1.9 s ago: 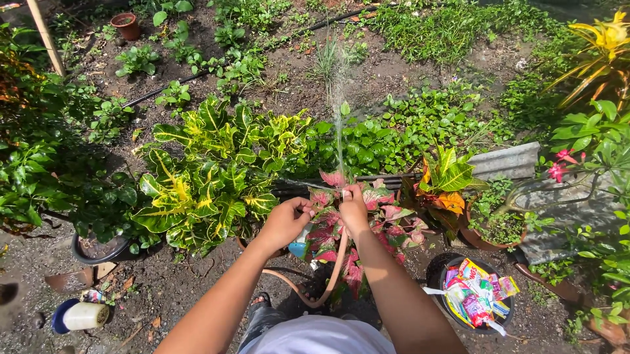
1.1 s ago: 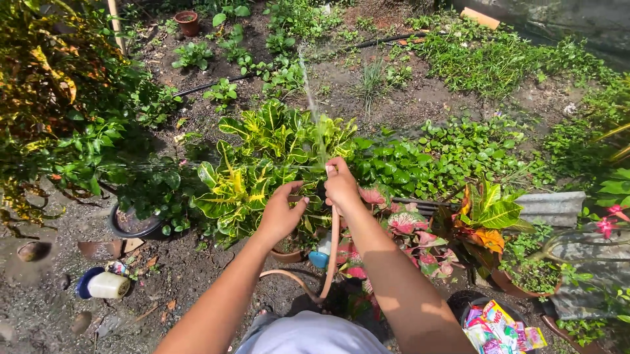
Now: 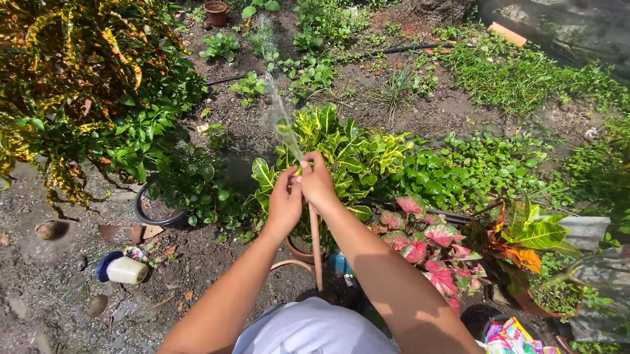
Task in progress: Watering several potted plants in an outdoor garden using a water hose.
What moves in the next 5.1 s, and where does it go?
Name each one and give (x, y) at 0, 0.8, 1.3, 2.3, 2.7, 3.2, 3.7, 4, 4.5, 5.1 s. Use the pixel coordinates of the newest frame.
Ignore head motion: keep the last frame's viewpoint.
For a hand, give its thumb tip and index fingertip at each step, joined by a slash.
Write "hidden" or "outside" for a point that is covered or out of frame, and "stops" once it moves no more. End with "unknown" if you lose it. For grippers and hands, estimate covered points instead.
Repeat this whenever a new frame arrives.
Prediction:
tan garden hose: (316, 241) (244, 259) (234, 267) (246, 264) (246, 265) (244, 267) (239, 271) (238, 269) (238, 271) (224, 278)
left hand: (299, 180)/(295, 169) (228, 158)/(238, 184) (228, 172)/(228, 191) (234, 167)/(238, 187) (237, 170)/(239, 188) (234, 173)/(235, 191) (229, 178)/(229, 195) (229, 175)/(230, 193) (231, 176)/(230, 193) (215, 182)/(218, 200)
right hand: (304, 162)/(305, 159) (260, 213)/(262, 202) (271, 209)/(270, 206) (283, 218)/(280, 217) (284, 220)/(281, 219) (284, 221)/(280, 220) (284, 220)/(280, 219) (284, 221)/(280, 220) (283, 221)/(278, 220) (284, 213)/(279, 212)

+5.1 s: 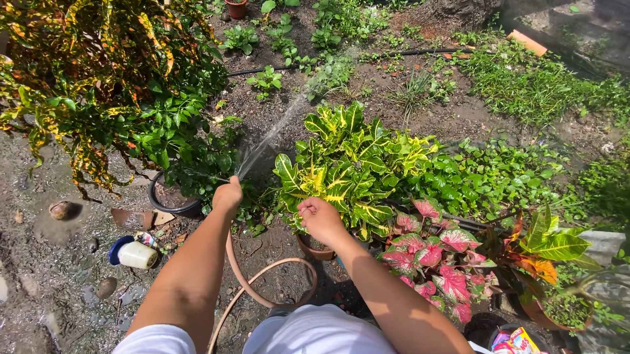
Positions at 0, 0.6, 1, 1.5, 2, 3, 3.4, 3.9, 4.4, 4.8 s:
tan garden hose: (237, 271) (219, 275) (217, 277) (222, 279) (224, 278) (260, 262) (268, 262) stops
left hand: (234, 175)/(234, 193) (215, 184)/(221, 210) (210, 191)/(219, 218) (211, 191)/(216, 212) (208, 197)/(218, 216) (224, 175)/(239, 194) (225, 173)/(244, 191) (226, 173)/(244, 190) (223, 174)/(240, 190) (220, 176)/(238, 191)
right hand: (304, 211)/(299, 210) (316, 175)/(312, 174) (288, 171)/(285, 167) (257, 174)/(259, 166) (266, 176)/(266, 171) (284, 187)/(281, 181) (296, 185)/(293, 180) (304, 188)/(302, 182) (308, 190)/(305, 184) (308, 193)/(304, 187)

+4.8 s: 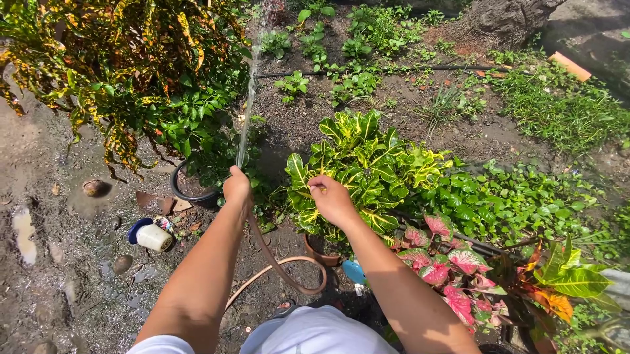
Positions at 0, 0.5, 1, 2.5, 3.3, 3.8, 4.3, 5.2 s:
tan garden hose: (268, 254) (266, 255) (263, 264) (266, 269) (276, 256) (277, 245) (316, 235) (307, 227)
left hand: (233, 166)/(248, 183) (228, 168)/(245, 185) (225, 185)/(241, 201) (244, 193)/(255, 211) (254, 175)/(264, 194) (244, 164)/(258, 180) (278, 146)/(296, 162) (279, 172)/(289, 171)
right hand: (313, 190)/(310, 184) (313, 190)/(310, 185) (313, 190)/(310, 185) (317, 191)/(314, 185) (320, 193)/(318, 187) (318, 192)/(315, 187) (298, 184)/(305, 162) (276, 161)/(269, 142)

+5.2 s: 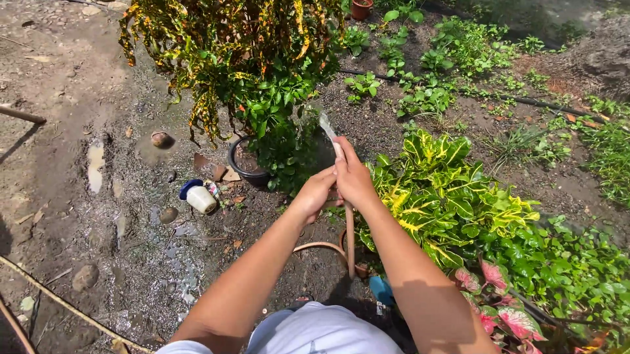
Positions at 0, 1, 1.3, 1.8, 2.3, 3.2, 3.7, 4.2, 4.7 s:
tan garden hose: (350, 231) (431, 244) (431, 240) (429, 238) (426, 241) (417, 241) (417, 242) (410, 241) (401, 241)
left hand: (337, 170)/(347, 171) (403, 156)/(401, 145) (414, 149)/(407, 135) (414, 142)/(405, 130) (415, 143)/(410, 130) (407, 144)/(405, 130) (405, 145)/(405, 131) (401, 149)/(403, 134) (393, 152)/(393, 138)
right hand: (339, 159)/(337, 139) (444, 163)/(439, 152) (440, 157)/(434, 150) (431, 153)/(424, 149) (433, 153)/(426, 150) (422, 156)/(416, 154) (425, 157)/(419, 154) (416, 158)/(410, 155) (412, 160)/(407, 157)

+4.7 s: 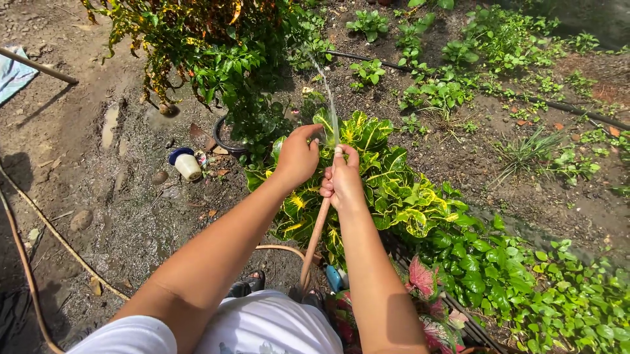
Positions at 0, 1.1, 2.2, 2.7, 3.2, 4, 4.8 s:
left hand: (315, 141)/(319, 126) (332, 143)/(340, 131) (321, 142)/(328, 130) (318, 139)/(326, 127) (316, 139)/(323, 127) (322, 143)/(331, 131) (326, 144)/(330, 125)
right hand: (339, 151)/(337, 148) (351, 158)/(349, 155) (349, 156)/(350, 152) (343, 154)/(345, 148) (334, 153)/(335, 148) (347, 158)/(348, 152) (354, 155)/(355, 149)

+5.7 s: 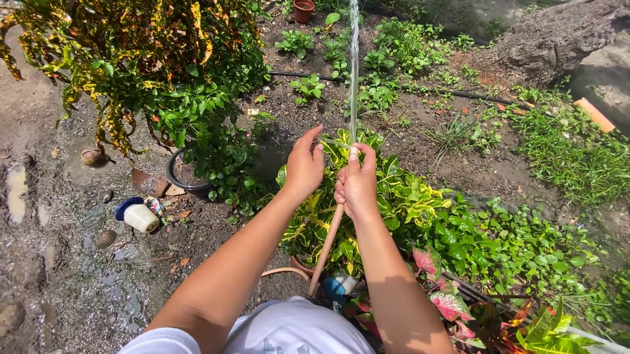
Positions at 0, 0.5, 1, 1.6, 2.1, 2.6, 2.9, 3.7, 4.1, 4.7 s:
tan garden hose: (328, 242) (326, 241) (326, 241) (326, 243) (329, 243) (327, 239) (329, 236) (341, 239) (343, 240) (351, 241)
left hand: (318, 146)/(319, 127) (318, 145)/(318, 126) (317, 145)/(317, 126) (336, 151)/(332, 128) (336, 158)/(331, 139) (338, 162)/(338, 145) (339, 164)/(340, 147) (343, 169)/(345, 152) (345, 169)/(349, 152) (357, 170)/(360, 153)
right hand: (353, 155)/(351, 147) (352, 153)/(352, 145) (353, 153)/(351, 144) (350, 157)/(348, 152) (352, 161)/(349, 159) (367, 160)/(365, 158) (385, 163)/(384, 162) (406, 173)/(404, 171) (414, 176)/(413, 174) (429, 181)/(428, 178)

